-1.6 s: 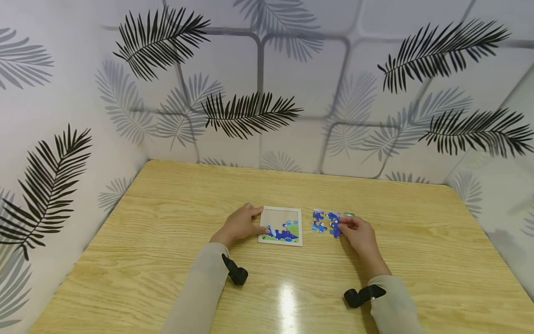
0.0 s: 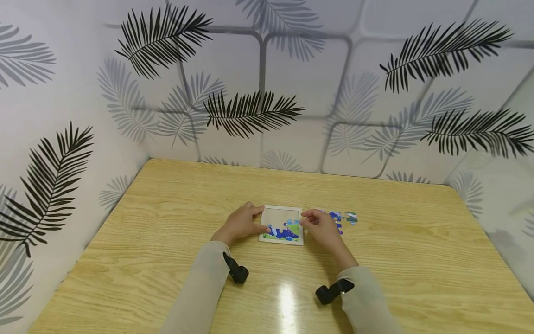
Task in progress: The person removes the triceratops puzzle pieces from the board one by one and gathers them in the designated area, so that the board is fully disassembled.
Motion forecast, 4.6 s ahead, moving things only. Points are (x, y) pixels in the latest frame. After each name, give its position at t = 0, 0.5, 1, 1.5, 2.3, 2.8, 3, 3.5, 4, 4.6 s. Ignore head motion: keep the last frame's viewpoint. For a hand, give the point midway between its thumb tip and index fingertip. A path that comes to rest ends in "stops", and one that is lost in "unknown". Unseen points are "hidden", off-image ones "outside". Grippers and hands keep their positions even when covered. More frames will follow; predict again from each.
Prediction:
light blue and green puzzle piece: (293, 225) (290, 223) (290, 223) (291, 223) (295, 218) (328, 218) (345, 221) (349, 228) stops
right hand: (300, 215) (289, 219) (288, 220) (289, 219) (296, 212) (327, 212) (341, 215) (347, 220) stops

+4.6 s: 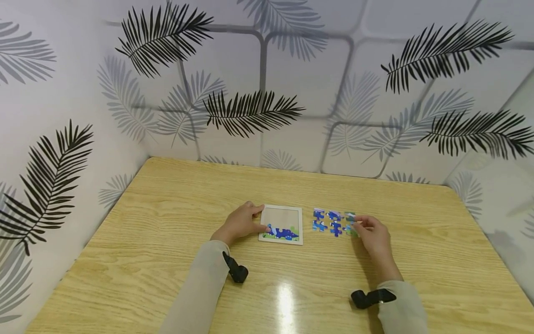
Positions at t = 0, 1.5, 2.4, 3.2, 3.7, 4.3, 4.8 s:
green and blue corner puzzle piece: (268, 232) (268, 231) (269, 229) (272, 226) (306, 232) (320, 241) (318, 240)
right hand: (348, 217) (270, 225) (271, 224) (277, 219) (307, 224) (320, 232) (322, 231)

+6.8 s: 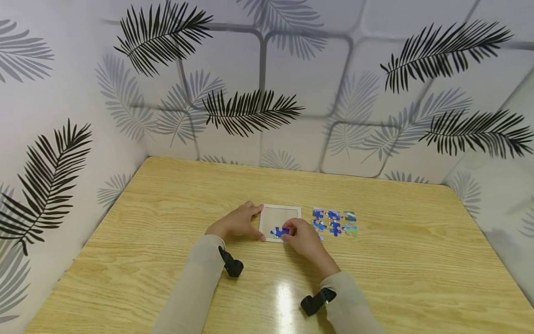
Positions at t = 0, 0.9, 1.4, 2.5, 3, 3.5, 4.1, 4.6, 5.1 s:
dark blue edge puzzle piece: (279, 233) (279, 232) (305, 230) (333, 241) stops
right hand: (283, 228) (285, 225) (309, 222) (336, 231) (335, 230) (317, 224) (292, 223) stops

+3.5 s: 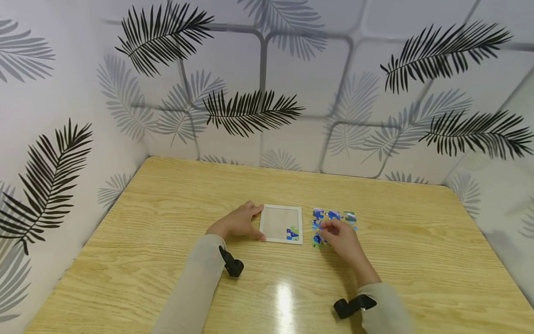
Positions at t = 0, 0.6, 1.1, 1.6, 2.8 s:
blue corner puzzle piece with green tab: (292, 234) (292, 234) (291, 234) (291, 233) (342, 238)
right hand: (317, 224) (292, 223) (291, 226) (291, 225) (340, 227)

